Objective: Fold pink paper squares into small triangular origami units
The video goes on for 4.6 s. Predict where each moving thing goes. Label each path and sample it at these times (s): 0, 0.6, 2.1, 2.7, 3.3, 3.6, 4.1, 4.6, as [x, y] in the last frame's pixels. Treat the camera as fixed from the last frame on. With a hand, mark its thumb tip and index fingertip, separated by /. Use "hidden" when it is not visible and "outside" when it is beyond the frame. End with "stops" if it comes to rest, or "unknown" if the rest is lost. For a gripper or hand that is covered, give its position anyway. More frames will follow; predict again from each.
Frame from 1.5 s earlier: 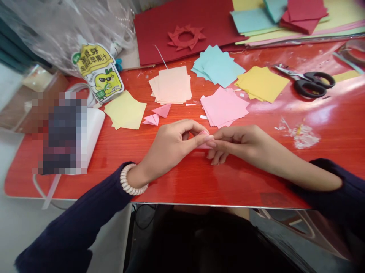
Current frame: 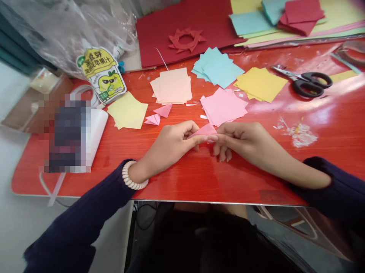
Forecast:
folded pink paper triangle: [207, 131] [206, 132] [212, 132] [204, 135] [201, 137] [202, 142] stops
left hand: [212, 137]/[199, 143] [211, 136]/[200, 150] [212, 134]/[207, 124] [206, 133]/[209, 128] [200, 131]/[207, 128] [201, 136]/[208, 134] [201, 143]/[200, 135] [196, 142]/[200, 140]
right hand: [213, 137]/[218, 150] [212, 135]/[219, 149] [212, 135]/[212, 136] [215, 130]/[216, 141] [212, 139]/[209, 141] [213, 142]/[211, 137] [211, 143]/[207, 133] [212, 140]/[208, 142]

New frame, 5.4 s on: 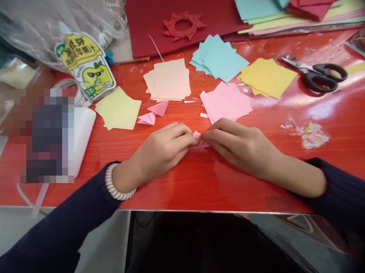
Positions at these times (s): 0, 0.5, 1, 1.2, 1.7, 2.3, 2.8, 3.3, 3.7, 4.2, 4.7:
folded pink paper triangle: [198, 140] [198, 139] [198, 140] [198, 139] [197, 141] [197, 143] [193, 142] [202, 134] [209, 135] [208, 139] [203, 140]
left hand: [194, 143]/[199, 145] [192, 147]/[196, 148] [192, 150]/[195, 149] [191, 149]/[194, 149] [187, 148]/[190, 149] [185, 149]/[185, 148] [197, 143]/[193, 137] [202, 133]/[198, 130] [211, 147]/[219, 123] [209, 149]/[222, 128] [209, 147]/[211, 136]
right hand: [212, 142]/[202, 141] [212, 142]/[201, 140] [214, 148]/[202, 141] [215, 147]/[202, 140] [217, 148]/[203, 144] [211, 152]/[206, 147] [211, 153]/[206, 148] [208, 148]/[207, 152] [212, 140]/[211, 154] [211, 149]/[203, 154] [214, 141]/[217, 140]

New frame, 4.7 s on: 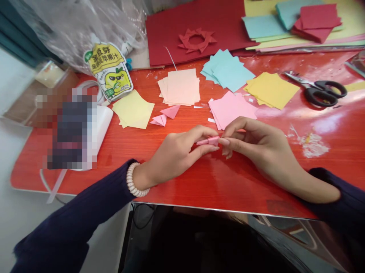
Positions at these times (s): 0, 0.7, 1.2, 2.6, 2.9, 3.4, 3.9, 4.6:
folded pink paper triangle: [211, 141] [214, 145] [213, 148] [217, 149] [217, 145] [215, 142] [215, 134] [213, 145]
left hand: [216, 148]/[218, 138] [215, 149]/[215, 149] [218, 153]/[214, 149] [221, 150]/[207, 154] [217, 144]/[202, 153] [215, 139]/[200, 146] [220, 145]/[210, 141] [216, 145]/[205, 151]
right hand: [221, 142]/[224, 142] [221, 145]/[219, 145] [223, 149]/[222, 156] [216, 162]/[229, 172] [216, 154]/[226, 163] [216, 149]/[216, 158] [219, 139]/[221, 144] [214, 156]/[216, 164]

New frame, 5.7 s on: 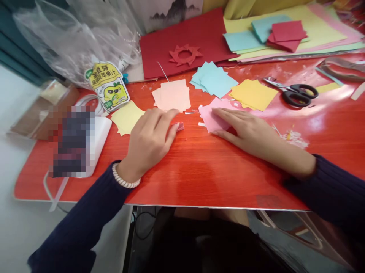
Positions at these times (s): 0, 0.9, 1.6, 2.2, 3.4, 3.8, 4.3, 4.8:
pink paper square: [216, 116] [214, 130] [201, 157] [199, 147] [196, 143] [194, 144] [193, 145] [195, 150]
left hand: [179, 129]/[178, 114] [155, 107]/[157, 100] [194, 175]/[196, 163] [193, 159]/[192, 160] [194, 152]/[194, 137] [195, 154]/[197, 138] [195, 154]/[197, 139] [197, 155]/[201, 140]
right hand: [215, 133]/[213, 110] [232, 153]/[208, 151] [222, 173]/[214, 163] [215, 157]/[209, 159] [209, 142]/[208, 139] [205, 141]/[207, 139] [202, 139]/[205, 137] [203, 146]/[206, 145]

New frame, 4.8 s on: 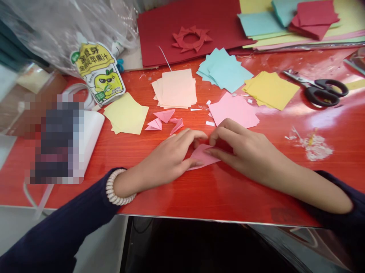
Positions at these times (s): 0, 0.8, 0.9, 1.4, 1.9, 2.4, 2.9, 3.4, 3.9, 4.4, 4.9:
pink paper square: [204, 156] [199, 156] [199, 155] [199, 154] [200, 152] [204, 143] [210, 142] [206, 155] [199, 154] [217, 170] [220, 153]
left hand: [204, 160]/[209, 143] [203, 144]/[200, 152] [203, 144]/[198, 152] [199, 142]/[193, 153] [201, 141]/[193, 152] [200, 153]/[186, 162] [184, 144]/[179, 147] [196, 129]/[203, 149] [202, 145]/[181, 154] [223, 153]/[202, 166] [205, 150]/[195, 166]
right hand: [210, 149]/[213, 148] [210, 159]/[213, 168] [210, 160]/[212, 167] [213, 158]/[218, 170] [209, 158]/[217, 168] [214, 152]/[219, 164] [235, 118]/[213, 127] [214, 143]/[211, 141] [232, 124]/[228, 141] [212, 142]/[220, 157] [228, 125]/[237, 147]

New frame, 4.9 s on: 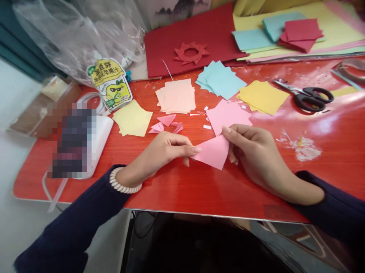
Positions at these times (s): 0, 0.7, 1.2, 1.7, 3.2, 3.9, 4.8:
pink paper square: [214, 152] [218, 146] [206, 142] [204, 154] [209, 144] [202, 142] [199, 149]
left hand: [201, 149]/[192, 164] [205, 172]/[214, 137] [196, 138]/[190, 144] [202, 139]/[189, 145] [203, 150]/[200, 149] [201, 143]/[196, 146] [205, 141]/[202, 143]
right hand: [221, 128]/[229, 147] [227, 126]/[231, 141] [215, 146]/[216, 137] [210, 150]/[208, 159] [212, 141]/[209, 141] [208, 146]/[200, 139] [206, 148]/[203, 149]

